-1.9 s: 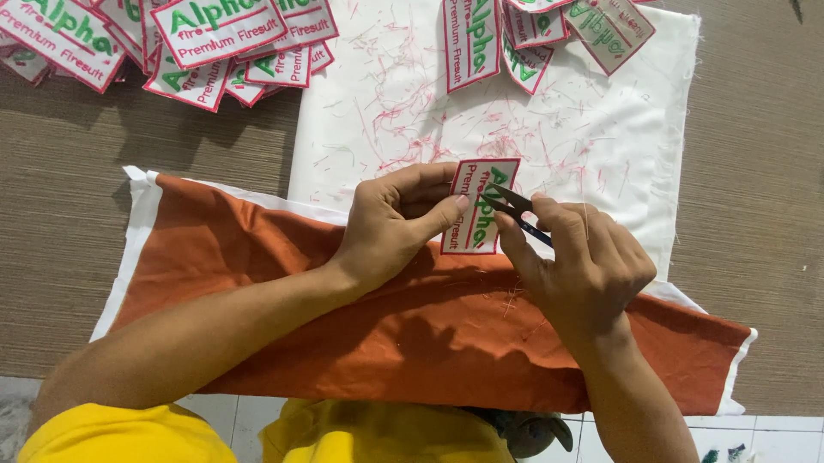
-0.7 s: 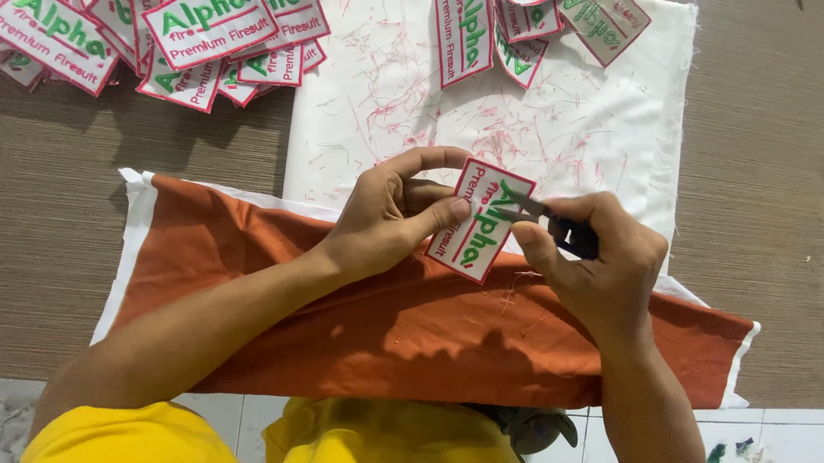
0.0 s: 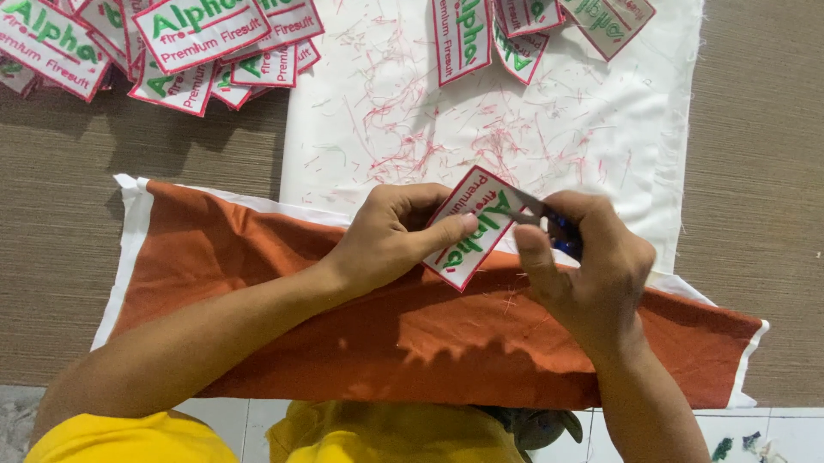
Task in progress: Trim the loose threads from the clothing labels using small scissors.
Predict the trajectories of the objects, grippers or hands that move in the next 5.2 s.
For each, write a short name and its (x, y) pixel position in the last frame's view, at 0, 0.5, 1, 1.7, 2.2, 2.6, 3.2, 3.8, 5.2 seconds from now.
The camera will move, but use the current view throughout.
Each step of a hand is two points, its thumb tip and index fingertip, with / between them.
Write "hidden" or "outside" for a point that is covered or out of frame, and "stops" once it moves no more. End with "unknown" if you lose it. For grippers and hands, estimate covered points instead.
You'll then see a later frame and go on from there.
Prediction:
small black thread snips: (541, 219) (542, 224) (532, 222) (525, 223) (538, 220) (530, 227) (559, 210) (560, 205) (527, 210)
red-bordered Alpha clothing label: (472, 228) (480, 253) (468, 229) (469, 228) (465, 230) (470, 229) (490, 239) (486, 221) (476, 217)
left hand: (473, 225)/(480, 213) (482, 248)/(461, 262) (469, 217)/(468, 227) (470, 217)/(460, 236) (470, 223)/(463, 236) (474, 221)/(470, 236) (482, 235)/(489, 229) (476, 224)/(494, 210) (469, 222)/(480, 203)
right hand: (519, 229)/(546, 209) (495, 220)/(525, 202) (511, 221)/(556, 216) (503, 217)/(548, 225) (523, 217)/(540, 218) (508, 228)/(541, 224) (491, 246)/(552, 184) (524, 196)/(520, 213) (507, 217)/(536, 194)

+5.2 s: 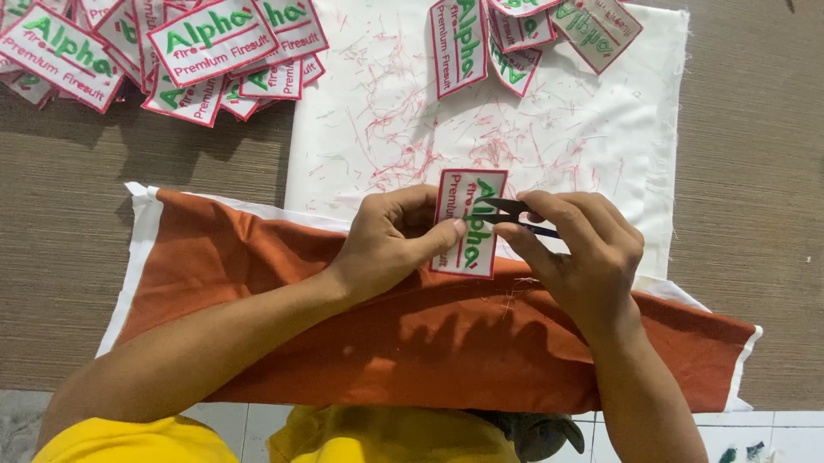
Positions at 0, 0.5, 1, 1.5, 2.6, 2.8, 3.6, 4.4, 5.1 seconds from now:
small black thread snips: (518, 215) (519, 213) (518, 218) (548, 232) (554, 240) (555, 239) (562, 223) (533, 212) (526, 220)
red-bordered Alpha clothing label: (469, 223) (469, 222) (475, 233) (476, 205) (487, 195) (486, 196) (495, 244) (510, 257) (513, 281)
left hand: (462, 227)/(473, 209) (463, 224)/(475, 211) (464, 229)/(476, 222) (453, 204)/(477, 197) (485, 261)/(489, 206) (486, 258)/(491, 205) (462, 211)/(472, 195) (469, 219)/(481, 199) (458, 208)/(471, 198)
right hand: (499, 222)/(526, 199) (504, 212)/(535, 201) (499, 222)/(530, 207) (491, 244)/(521, 223) (511, 226)/(508, 231) (512, 226)/(509, 230) (562, 238)/(572, 206) (512, 216)/(549, 203) (510, 219)/(535, 210)

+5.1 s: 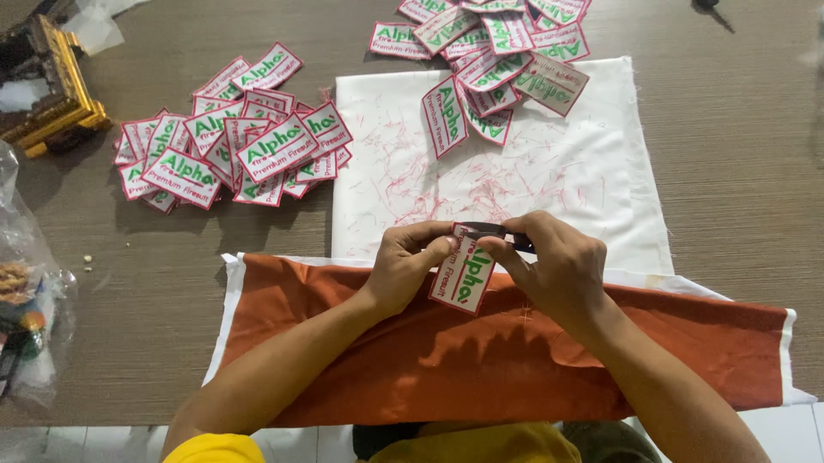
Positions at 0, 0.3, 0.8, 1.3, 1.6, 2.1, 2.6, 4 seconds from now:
small black thread snips: (500, 235) (499, 233) (528, 229) (521, 225) (521, 205) (464, 144) (513, 169) (534, 160)
red-bordered Alpha clothing label: (465, 269) (463, 265) (470, 241) (325, 148) (319, 146) stops
red-bordered Alpha clothing label: (445, 117) (445, 117) (445, 117) (445, 117) (445, 117) (433, 106) (440, 186) (480, 186)
left hand: (451, 238)/(462, 228) (451, 235)/(461, 223) (441, 225)/(446, 210) (307, 135)/(290, 111) (307, 136)/(301, 125) (347, 144)/(332, 115) (444, 172)/(442, 143) (482, 170)/(474, 151)
right hand: (484, 236)/(507, 227) (483, 236)/(506, 224) (498, 222)/(519, 222) (501, 210)/(495, 229) (506, 185)/(487, 215) (429, 129)/(431, 140) (477, 179)/(493, 158) (512, 155)/(508, 175)

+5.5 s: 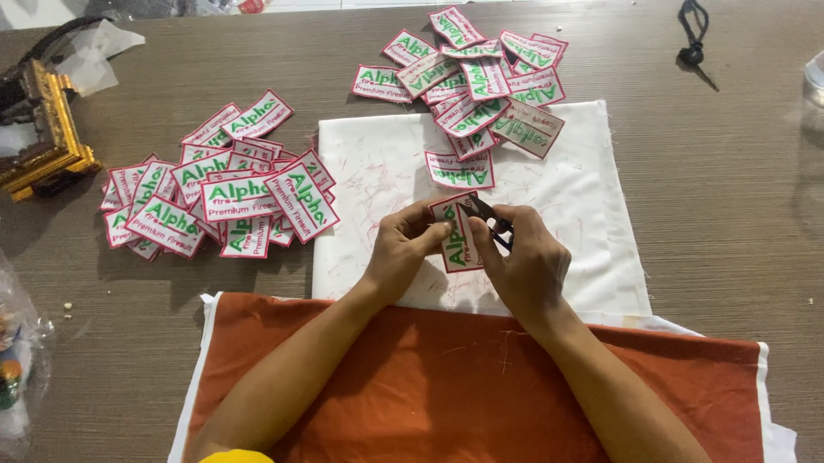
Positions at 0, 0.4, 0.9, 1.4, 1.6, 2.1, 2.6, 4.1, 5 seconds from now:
small black thread snips: (489, 219) (485, 220) (493, 220) (485, 225) (489, 223) (498, 222) (508, 217) (493, 233) (537, 216)
red-bordered Alpha clothing label: (460, 233) (460, 240) (468, 249) (461, 237) (459, 235) (467, 236) (475, 239) (471, 241) (478, 254)
left hand: (451, 225)/(457, 201) (455, 228)/(461, 206) (458, 225)/(468, 213) (450, 215)/(455, 199) (447, 215)/(453, 199) (449, 217)/(458, 202) (455, 222)/(462, 204) (448, 219)/(458, 210) (461, 228)/(468, 219)
right hand: (476, 221)/(499, 212) (468, 224)/(489, 213) (475, 221)/(494, 214) (467, 226)/(489, 214) (472, 222)/(495, 212) (477, 223)/(503, 211) (485, 211)/(510, 204) (474, 231)/(496, 222) (515, 200)/(503, 214)

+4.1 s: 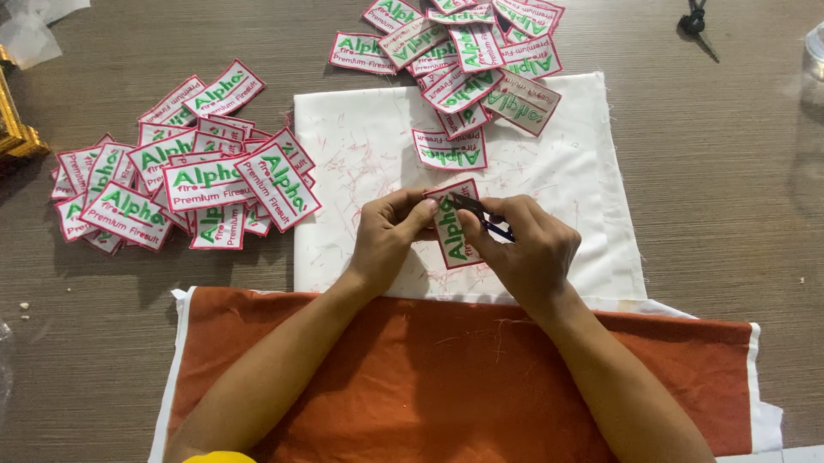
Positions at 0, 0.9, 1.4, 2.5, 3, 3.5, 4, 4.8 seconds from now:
small black thread snips: (483, 215) (529, 196) (522, 187) (480, 231) (480, 221) (480, 222) (510, 215) (478, 219)
red-bordered Alpha clothing label: (460, 224) (467, 237) (467, 239) (444, 232) (448, 233) (452, 237) (461, 248) (453, 230)
left hand: (436, 201)/(445, 191) (449, 210)/(457, 200) (453, 217)/(453, 195) (430, 206)/(440, 190) (434, 209)/(444, 194) (435, 214)/(446, 196) (450, 227)/(458, 212) (440, 212)/(441, 196)
right hand: (463, 213)/(486, 203) (506, 180)/(493, 194) (501, 182)/(486, 190) (460, 229)/(483, 220) (462, 221)/(485, 212) (458, 221)/(481, 215) (478, 195)/(477, 203) (457, 217)/(486, 209)

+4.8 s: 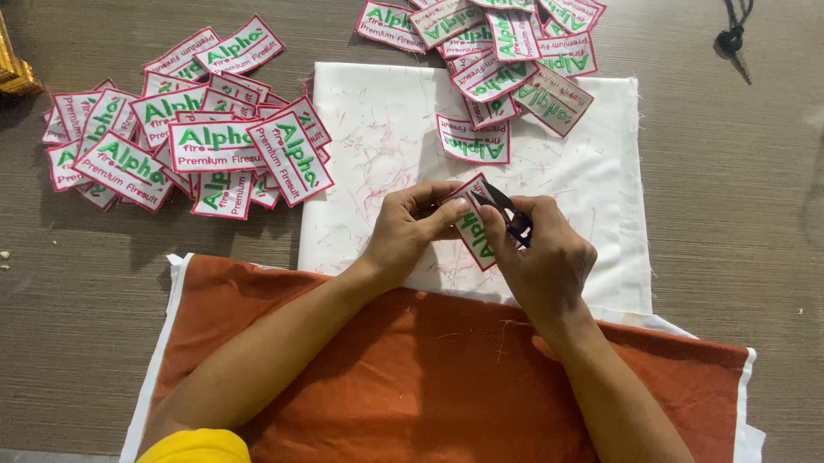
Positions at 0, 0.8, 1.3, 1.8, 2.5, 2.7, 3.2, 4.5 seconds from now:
small black thread snips: (507, 213) (509, 217) (516, 217) (525, 226) (537, 203) (550, 195) (582, 184) (530, 209)
red-bordered Alpha clothing label: (478, 223) (487, 221) (484, 226) (484, 233) (483, 235) (491, 222) (497, 242) (483, 212)
left hand: (468, 202)/(468, 186) (466, 209)/(466, 174) (463, 208)/(456, 164) (464, 213)/(457, 164) (427, 159)/(444, 159) (492, 222)/(491, 204) (486, 230)/(496, 207) (474, 222)/(480, 183)
right hand: (487, 209)/(516, 205) (488, 213)/(518, 206) (492, 214)/(517, 212) (493, 210)/(512, 215) (512, 197)/(511, 201) (530, 186)/(524, 191) (565, 168)/(547, 172) (503, 209)/(535, 198)

